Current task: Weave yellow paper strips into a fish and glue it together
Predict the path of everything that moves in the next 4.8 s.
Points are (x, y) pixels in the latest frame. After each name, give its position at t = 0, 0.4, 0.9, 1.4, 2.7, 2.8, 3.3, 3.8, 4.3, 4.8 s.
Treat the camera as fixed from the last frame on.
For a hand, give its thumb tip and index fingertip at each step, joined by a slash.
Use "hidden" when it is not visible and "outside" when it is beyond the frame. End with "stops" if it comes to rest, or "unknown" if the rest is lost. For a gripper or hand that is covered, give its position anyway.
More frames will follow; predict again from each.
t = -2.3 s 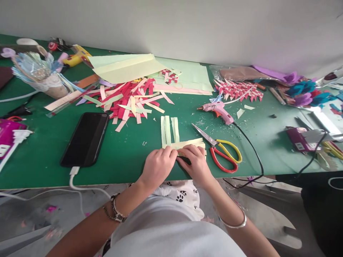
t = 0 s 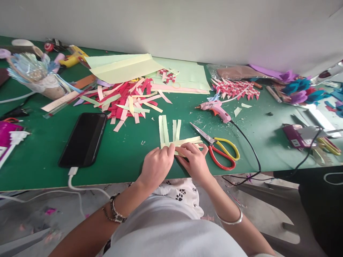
left hand: (168, 150)/(170, 152) (172, 151)/(168, 156) (168, 151)/(168, 154) (165, 152)/(172, 147) (175, 163)/(170, 157) stops
right hand: (179, 153)/(174, 151) (180, 153)/(174, 150) (179, 153)/(175, 150) (181, 154)/(174, 150) (220, 146)/(211, 147) (217, 143)/(208, 142) (177, 135)/(168, 124) (177, 128)/(172, 127) (173, 133)/(166, 125) (180, 137)/(173, 133)

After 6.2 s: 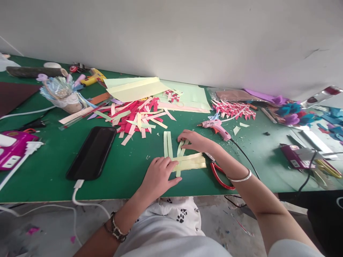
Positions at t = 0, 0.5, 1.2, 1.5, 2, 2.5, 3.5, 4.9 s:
left hand: (179, 177)/(178, 165) (179, 177)/(178, 165) (179, 175)/(178, 166) (178, 174)/(178, 167) (176, 171)/(176, 167) (170, 172)/(171, 163) (171, 171)/(171, 169) (170, 172)/(173, 161)
right hand: (181, 147)/(178, 143) (187, 145)/(184, 144) (177, 140)/(175, 141) (175, 138)/(173, 138) (174, 141)/(170, 133) (184, 166)/(180, 151) (178, 172)/(177, 167) (177, 170)/(174, 163)

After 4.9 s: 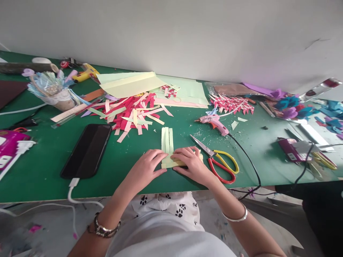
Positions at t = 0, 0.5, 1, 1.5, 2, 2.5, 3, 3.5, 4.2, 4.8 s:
left hand: (167, 168)/(170, 158) (165, 168)/(166, 162) (165, 169)/(166, 161) (164, 169)/(165, 166) (164, 168)/(166, 165) (162, 166)/(169, 167) (159, 168)/(168, 168) (159, 169)/(169, 167) (161, 170)/(169, 166) (164, 170)/(169, 163)
right hand: (174, 167)/(172, 159) (172, 168)/(171, 158) (173, 168)/(172, 158) (177, 167)/(179, 166) (181, 166)/(180, 163) (166, 140)/(159, 131) (162, 131)/(162, 133) (161, 130)/(158, 130) (169, 131)/(164, 128) (171, 129)/(168, 123)

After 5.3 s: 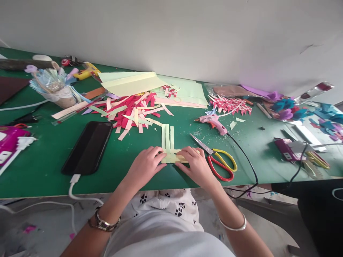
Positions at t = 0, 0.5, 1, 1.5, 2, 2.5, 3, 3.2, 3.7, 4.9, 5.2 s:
left hand: (165, 162)/(166, 157) (171, 163)/(164, 159) (168, 161)/(168, 158) (165, 163)/(169, 163) (168, 167)/(170, 163) (169, 161)/(166, 151) (168, 162)/(167, 153) (167, 162)/(166, 155) (167, 166)/(164, 158) (164, 165)/(167, 160) (163, 163)/(169, 158)
right hand: (177, 163)/(176, 157) (177, 164)/(176, 163) (178, 159)/(177, 161) (176, 161)/(178, 157) (172, 162)/(172, 151) (171, 162)/(170, 151) (172, 163)/(171, 154) (171, 163)/(171, 153) (176, 164)/(175, 156) (175, 162)/(172, 151) (175, 136)/(169, 126)

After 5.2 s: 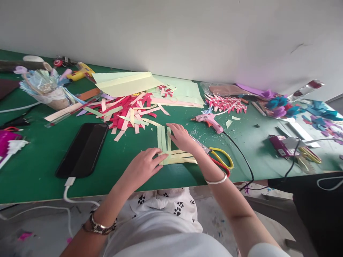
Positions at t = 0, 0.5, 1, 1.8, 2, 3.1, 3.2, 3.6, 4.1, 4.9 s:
right hand: (172, 135)/(166, 126) (171, 131)/(168, 132) (170, 133)/(167, 135) (172, 163)/(168, 152) (171, 162)/(168, 154) (177, 162)/(177, 157) (180, 160)/(178, 159) (177, 164)/(176, 158) (174, 165)/(173, 160) (187, 157)/(181, 157)

